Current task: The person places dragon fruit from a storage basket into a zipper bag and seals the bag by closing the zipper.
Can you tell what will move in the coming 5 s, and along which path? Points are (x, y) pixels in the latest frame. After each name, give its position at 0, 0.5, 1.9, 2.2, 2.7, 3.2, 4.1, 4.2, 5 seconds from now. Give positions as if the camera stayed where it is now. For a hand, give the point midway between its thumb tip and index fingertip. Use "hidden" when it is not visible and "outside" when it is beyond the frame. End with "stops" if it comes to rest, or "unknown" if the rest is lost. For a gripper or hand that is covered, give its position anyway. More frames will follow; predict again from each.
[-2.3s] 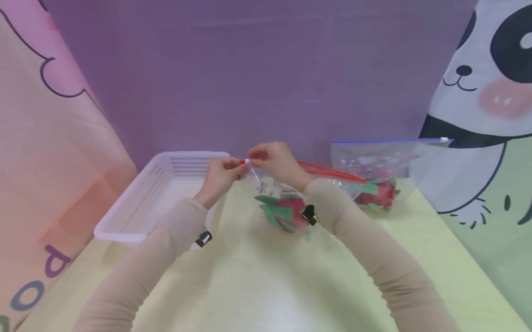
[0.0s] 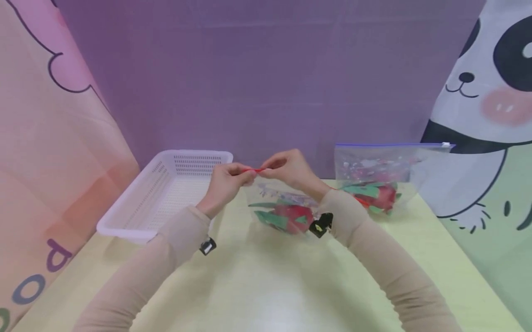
left hand: (257, 172) (255, 173) (246, 174) stops
right hand: (262, 171) (269, 173) (288, 171) (290, 171) (296, 172) (301, 174) (312, 174) (313, 174) (330, 173)

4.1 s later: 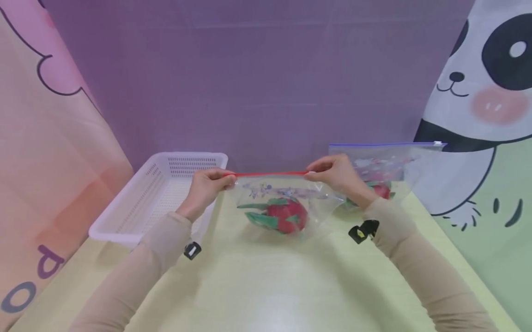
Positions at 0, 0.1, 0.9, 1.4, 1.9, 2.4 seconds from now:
clear red-zipper bag with dragon fruit: (283, 203) (283, 203) (284, 203) (284, 203) (283, 201) (282, 186)
left hand: (236, 177) (236, 176) (238, 177) (236, 176) (234, 172) (239, 139)
right hand: (306, 175) (308, 175) (324, 173) (334, 172) (338, 167) (336, 143)

